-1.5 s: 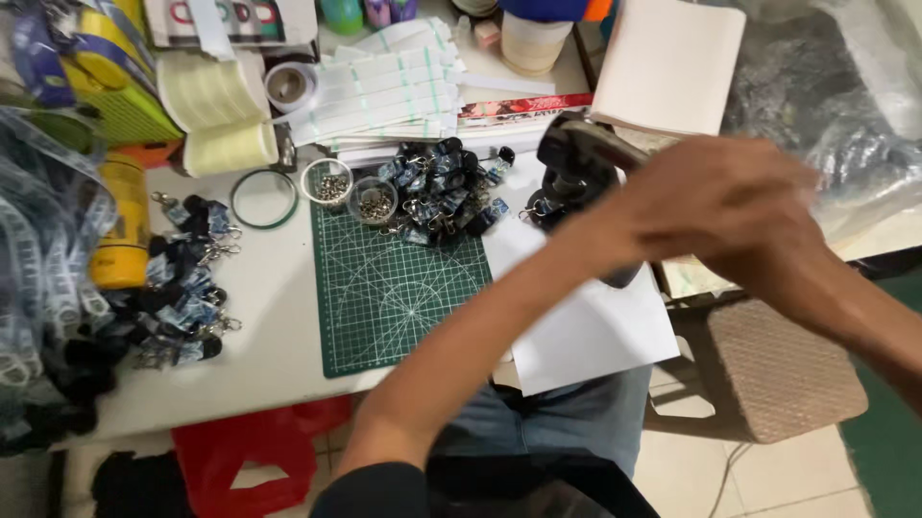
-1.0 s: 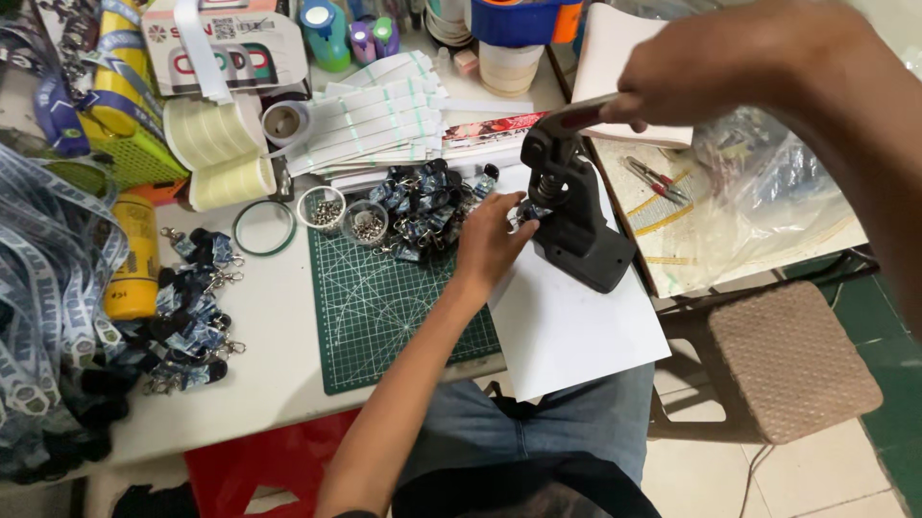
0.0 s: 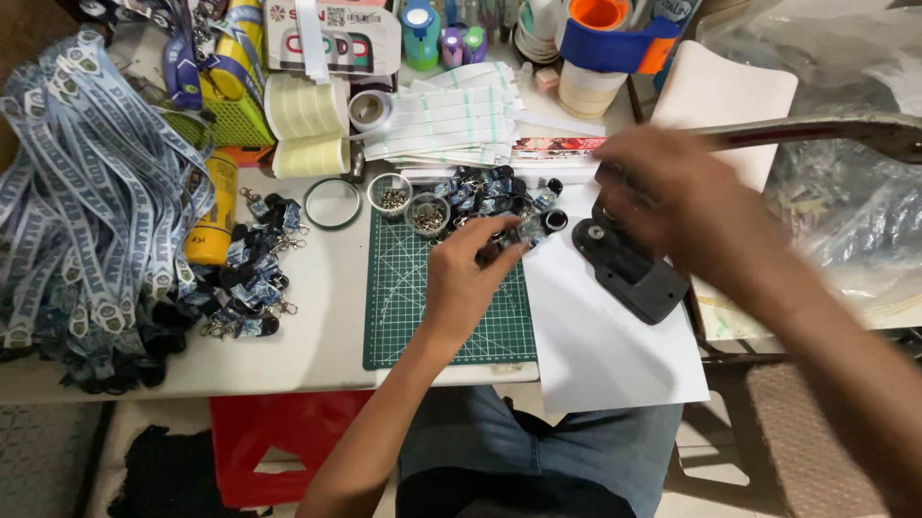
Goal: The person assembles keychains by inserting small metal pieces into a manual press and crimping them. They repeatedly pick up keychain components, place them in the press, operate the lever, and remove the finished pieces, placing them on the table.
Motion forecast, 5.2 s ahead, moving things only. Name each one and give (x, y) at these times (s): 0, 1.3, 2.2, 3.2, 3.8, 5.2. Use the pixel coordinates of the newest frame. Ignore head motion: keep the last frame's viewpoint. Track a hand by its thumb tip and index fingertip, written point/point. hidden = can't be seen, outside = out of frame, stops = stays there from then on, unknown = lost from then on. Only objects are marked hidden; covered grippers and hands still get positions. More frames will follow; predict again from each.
blue strap keychain with clasp: (521, 233) (509, 156) (466, 282) (478, 304) (486, 155) hidden
left hand: (524, 247)/(519, 222) (405, 330)/(398, 314) (445, 284)/(454, 270) (469, 303)/(468, 293) (413, 298)/(406, 275) (294, 201)/(293, 192)
right hand: (603, 193)/(605, 156) (512, 157)/(517, 151) (482, 301)/(477, 266) (486, 322)/(472, 290) (481, 174)/(480, 153) (438, 214)/(438, 202)

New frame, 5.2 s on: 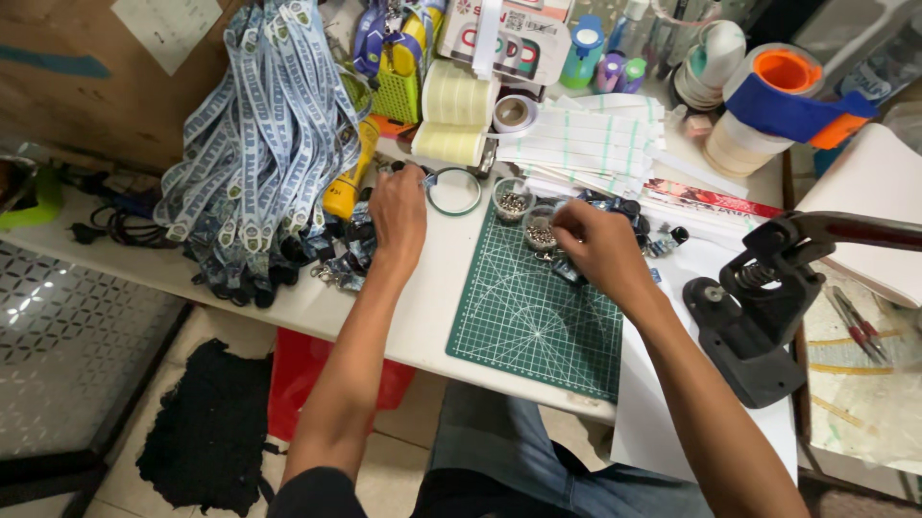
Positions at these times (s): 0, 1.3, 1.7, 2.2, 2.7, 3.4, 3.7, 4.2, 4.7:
blue strap keychain with clasp: (425, 180) (569, 273) (568, 278) (568, 280) (573, 285) (573, 292) (561, 303) (538, 290) (488, 288)
left hand: (418, 182)/(420, 174) (561, 277)/(568, 255) (559, 280)/(566, 256) (558, 284)/(561, 260) (566, 294)/(566, 268) (566, 297)/(566, 276) (553, 309)/(552, 281) (535, 302)/(532, 276) (492, 291)/(495, 269)
right hand: (554, 232)/(557, 221) (587, 285)/(580, 276) (577, 302)/(574, 293) (579, 300)/(575, 290) (577, 301)/(580, 277) (575, 301)/(579, 285) (561, 310)/(557, 293) (541, 297)/(543, 284) (556, 218)/(553, 206)

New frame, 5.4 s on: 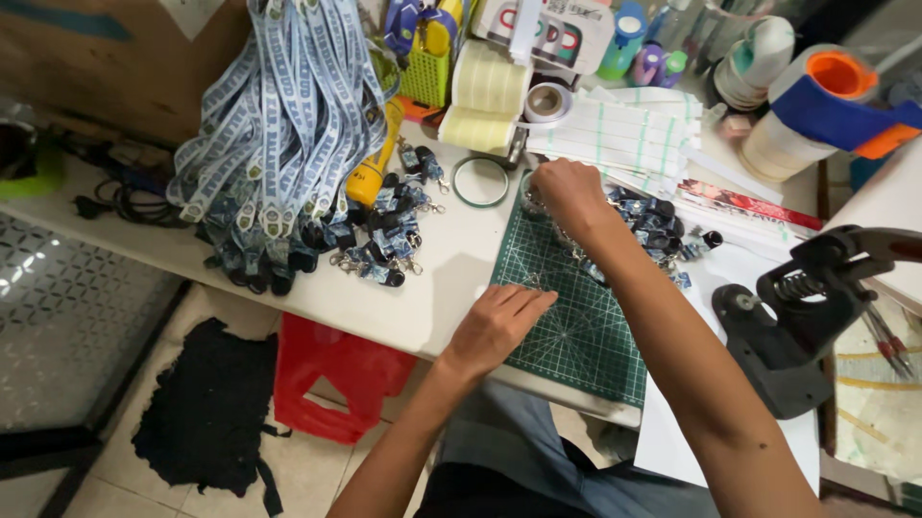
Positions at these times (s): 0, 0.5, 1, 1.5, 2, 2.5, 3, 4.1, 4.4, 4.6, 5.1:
blue strap keychain with clasp: (537, 288) (545, 292) (596, 309) (641, 325) (614, 322) (621, 295) (629, 303) (642, 312) (640, 313) (637, 310) (650, 334)
left hand: (533, 316)/(551, 292) (531, 316)/(552, 297) (572, 316)/(591, 303) (607, 315)/(634, 305) (602, 316)/(613, 305) (614, 312)/(609, 293) (618, 319)/(611, 304) (628, 328)/(625, 306) (629, 328)/(628, 313) (625, 329)/(621, 312) (631, 328)/(641, 332)
right hand: (545, 193)/(545, 197) (534, 183)/(536, 179) (578, 248)/(565, 255) (669, 314)/(646, 319) (635, 322)/(620, 314) (627, 318)/(625, 310) (626, 320)/(630, 301) (636, 328)/(624, 320) (633, 328)/(619, 321) (633, 324)/(621, 320) (646, 345)/(636, 329)

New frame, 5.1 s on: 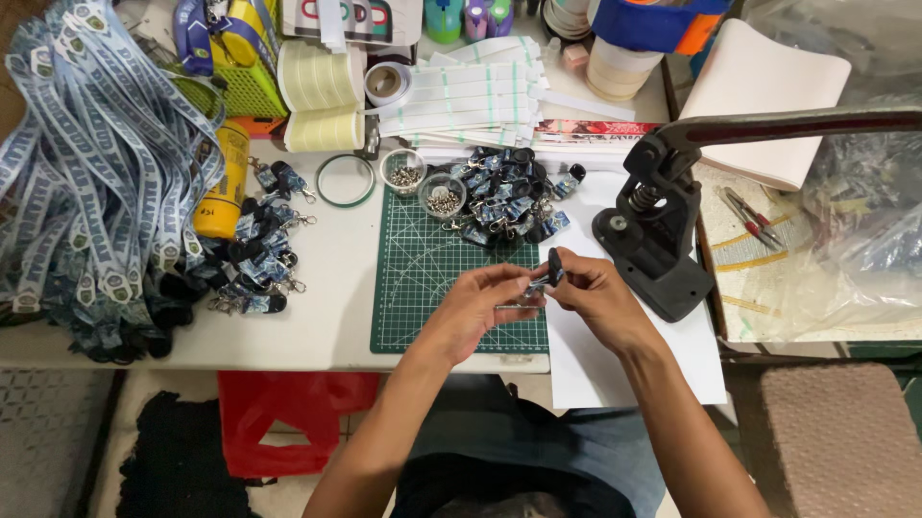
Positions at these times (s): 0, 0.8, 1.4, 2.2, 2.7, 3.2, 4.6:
hand press lever: (810, 124) (810, 124) (810, 124) (810, 124) (764, 127) (756, 173) (736, 120)
blue strap keychain with clasp: (545, 278) (597, 181) (618, 216) (617, 232) (622, 242) (621, 233) (604, 224)
left hand: (523, 278)/(535, 278) (592, 178)/(592, 169) (619, 214)/(623, 203) (624, 237)/(621, 221) (628, 246)/(625, 228) (626, 245)/(615, 205) (607, 231)/(602, 195)
right hand: (545, 289)/(533, 276) (692, 162)/(684, 158) (656, 191)/(662, 187) (672, 209)/(674, 208) (786, 192)/(853, 214) (779, 232)/(810, 274) (718, 137)/(751, 148)

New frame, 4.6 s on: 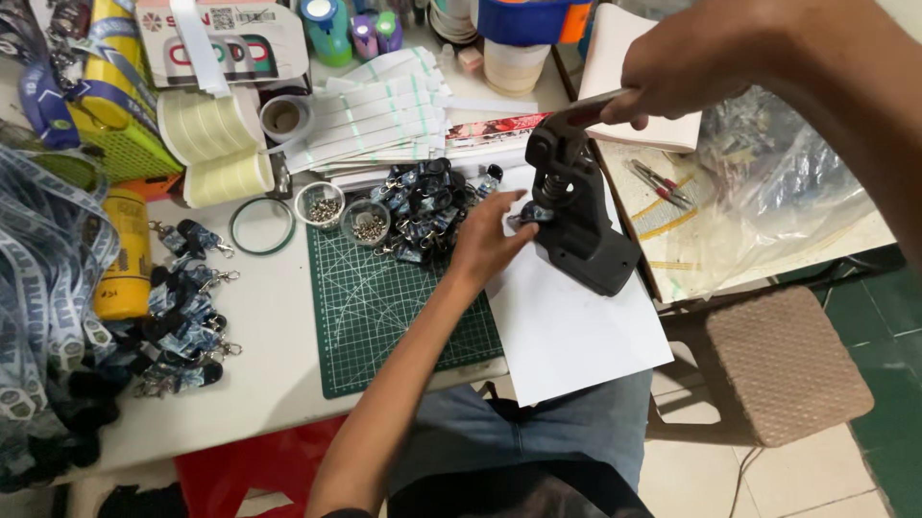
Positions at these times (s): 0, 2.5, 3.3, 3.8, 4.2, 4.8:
hand press lever: (612, 105) (592, 116) stops
blue strap keychain with clasp: (532, 214) (492, 213) hidden hidden hidden hidden
blue strap keychain with clasp: (202, 237) hidden (306, 264) (336, 267) (371, 260) (386, 263)
left hand: (534, 222)/(522, 188) (222, 218)/(217, 215) (321, 276)/(314, 256) (346, 276)/(341, 258) (376, 273)/(373, 256) (394, 274)/(389, 256)

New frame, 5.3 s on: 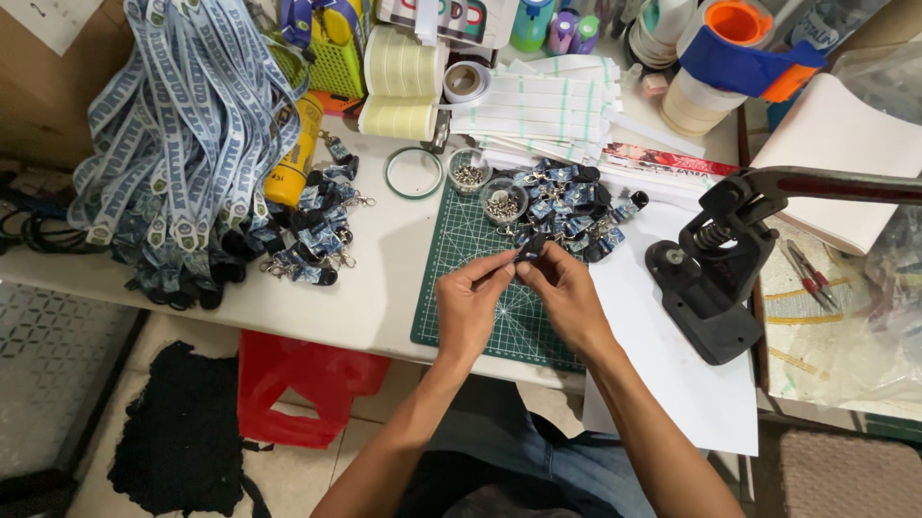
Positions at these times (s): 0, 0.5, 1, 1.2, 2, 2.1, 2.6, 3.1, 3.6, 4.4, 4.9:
blue strap keychain with clasp: (527, 253) (527, 255) (534, 259) (532, 253) (439, 243) (441, 249) (457, 248) (453, 240) (482, 246) (498, 248) (512, 265)
left hand: (511, 268)/(514, 250) (509, 270)/(510, 255) (516, 273)/(517, 257) (515, 267)/(515, 252) (432, 255)/(434, 250) (432, 254)/(438, 248) (446, 251)/(451, 251) (440, 248)/(450, 249) (478, 252)/(484, 249) (496, 259)/(499, 255) (512, 270)/(513, 263)
right hand: (519, 265)/(514, 261) (518, 270)/(514, 263) (525, 269)/(522, 266) (523, 263)/(520, 259) (481, 163)/(481, 160) (480, 165)/(481, 163) (492, 153)/(492, 152) (499, 162)/(497, 167) (512, 249)/(504, 242) (513, 258)/(509, 239) (520, 274)/(521, 267)

